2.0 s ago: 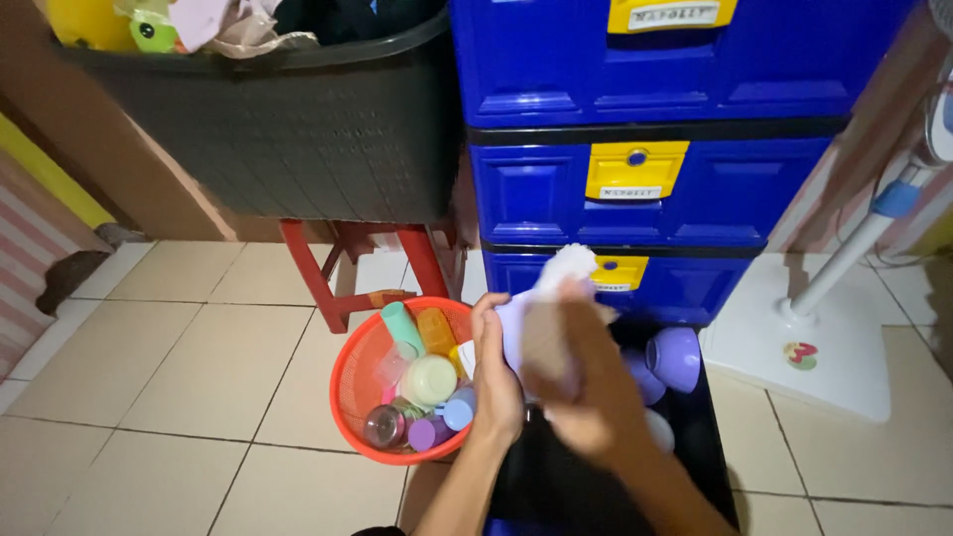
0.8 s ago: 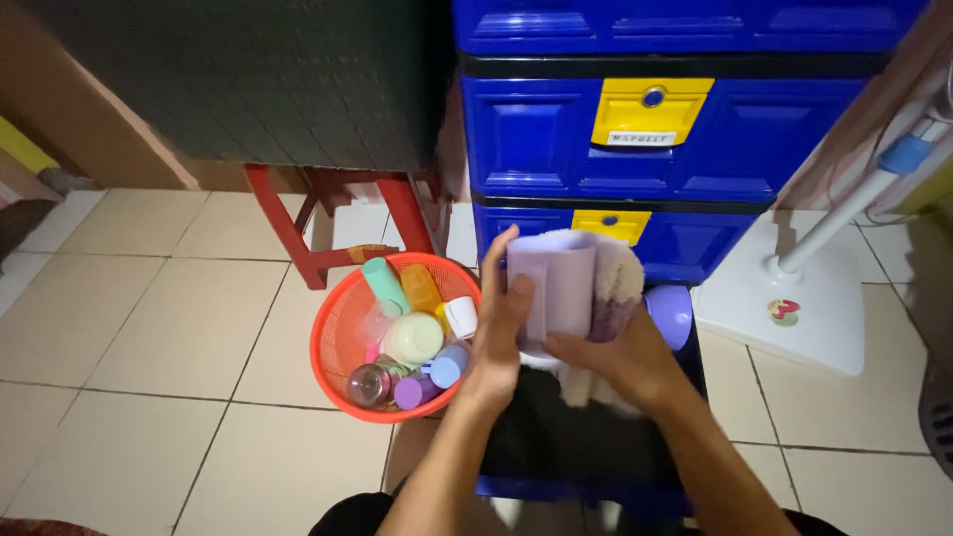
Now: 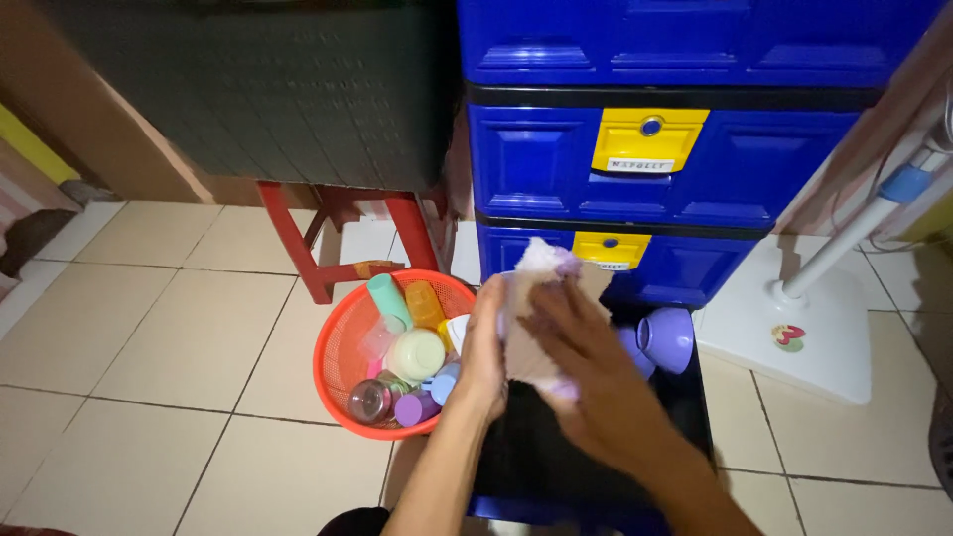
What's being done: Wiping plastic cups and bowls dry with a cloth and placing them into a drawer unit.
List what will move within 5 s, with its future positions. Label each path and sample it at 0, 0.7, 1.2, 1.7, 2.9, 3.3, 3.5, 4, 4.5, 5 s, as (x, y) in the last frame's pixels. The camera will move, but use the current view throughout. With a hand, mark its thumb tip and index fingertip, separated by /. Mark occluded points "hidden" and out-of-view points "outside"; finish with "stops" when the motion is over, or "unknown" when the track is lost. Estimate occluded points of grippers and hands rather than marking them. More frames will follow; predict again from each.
lavender plastic mug: (514, 316) (516, 303) (502, 302) (501, 295) (506, 303) (525, 302) (513, 298) (514, 299) (504, 290) (542, 342)
white and purple cloth: (548, 305) (561, 302) (567, 311) (557, 312) (537, 389) (584, 357) (537, 387) (529, 350) (560, 289) (569, 283)
left hand: (506, 285)/(534, 280) (493, 288)/(523, 279) (488, 283)/(502, 288) (480, 281)/(531, 284) (504, 287)/(467, 301) (553, 310)/(488, 304) (534, 300)/(487, 298) (475, 273)/(516, 280) (516, 276)/(483, 280) (554, 307)/(538, 291)
right hand: (552, 373)/(534, 307) (557, 353)/(557, 289) (544, 374)/(539, 321) (531, 370)/(535, 327) (547, 346)/(562, 328) (601, 303)/(615, 301) (559, 332)/(584, 307) (522, 391)/(526, 352) (574, 349)/(564, 300) (580, 353)/(563, 302)

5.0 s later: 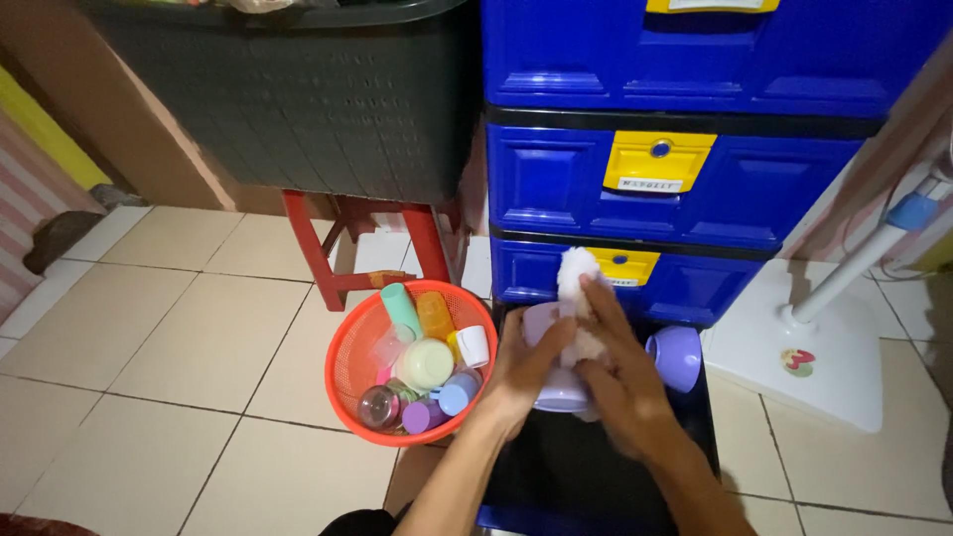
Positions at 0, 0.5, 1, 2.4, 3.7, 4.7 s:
lavender plastic mug: (551, 354) (540, 312) (543, 310) (577, 349) (572, 333) (543, 308)
white and purple cloth: (579, 298) (588, 365) (581, 407) (632, 333) (622, 400) (594, 311)
left hand: (564, 320)/(548, 305) (548, 314)/(504, 284) (587, 334)/(528, 289) (595, 397)/(572, 304) (599, 381)/(555, 289) (549, 311)/(538, 285)
right hand: (589, 366)/(573, 316) (585, 339)/(580, 318) (598, 357)/(606, 353) (656, 337)/(635, 300) (623, 329)/(640, 310) (586, 347)/(603, 313)

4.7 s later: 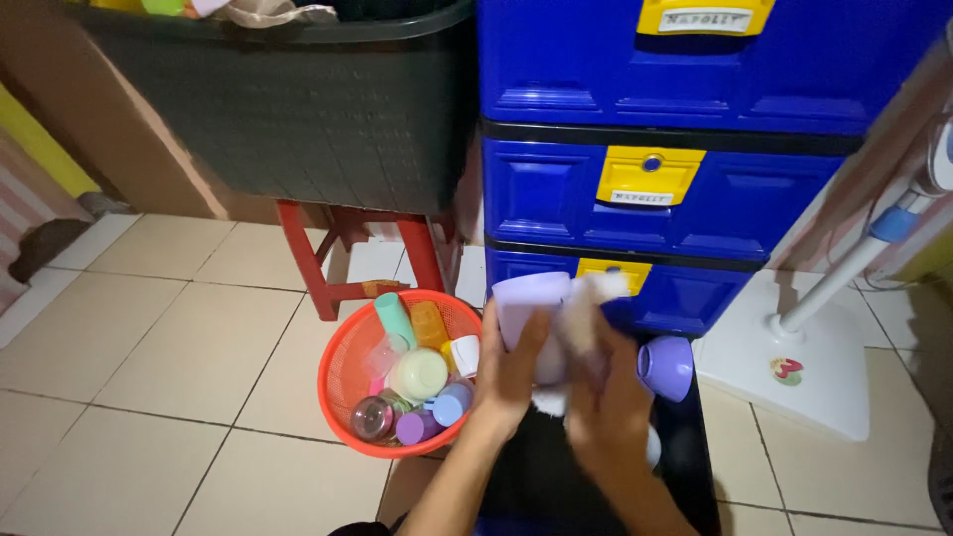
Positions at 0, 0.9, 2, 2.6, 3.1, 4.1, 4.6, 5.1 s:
lavender plastic mug: (535, 317) (590, 326) (526, 324) (541, 331) (516, 322) (527, 311) (544, 320) (545, 322)
white and purple cloth: (585, 320) (647, 320) (562, 323) (578, 288) (566, 328) (564, 383) (579, 405) (566, 418)
left hand: (541, 321)/(529, 295) (555, 331)/(524, 292) (518, 301)/(529, 284) (503, 297)/(523, 294) (469, 295)/(500, 298) (534, 315)/(497, 314) (553, 339)/(521, 316) (554, 341)/(528, 311)
right hand: (577, 356)/(594, 322) (582, 342)/(620, 298) (573, 385)/(543, 342) (581, 349)/(573, 295) (556, 365)/(567, 331) (572, 343)/(613, 304) (607, 332)/(629, 306) (597, 347)/(620, 317)

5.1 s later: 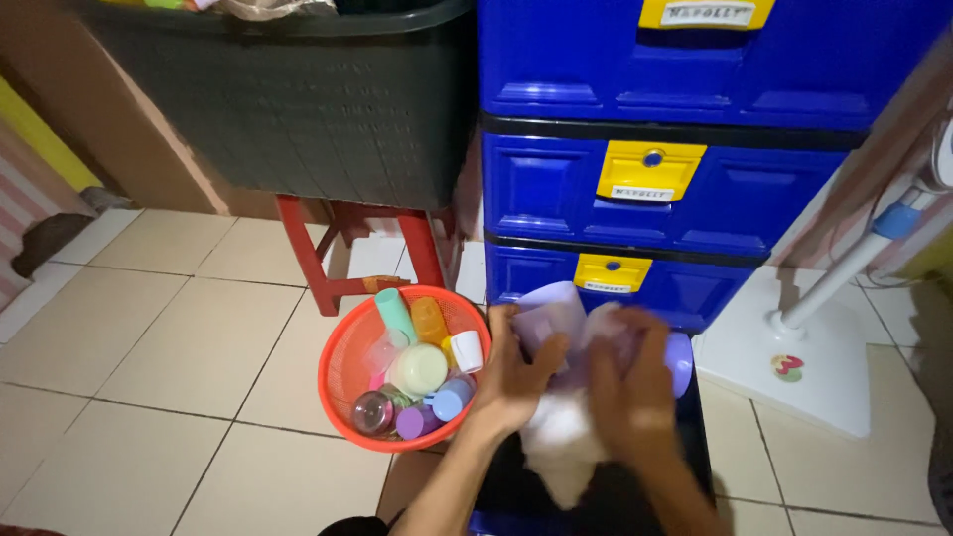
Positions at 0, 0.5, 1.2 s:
lavender plastic mug: (549, 319) (548, 322) (575, 346)
white and purple cloth: (570, 414) (580, 359) (613, 376)
left hand: (558, 337)/(533, 307) (560, 331)/(534, 307) (574, 350)/(545, 314)
right hand: (602, 344)/(626, 314) (588, 352)/(593, 306) (622, 345)/(621, 313)

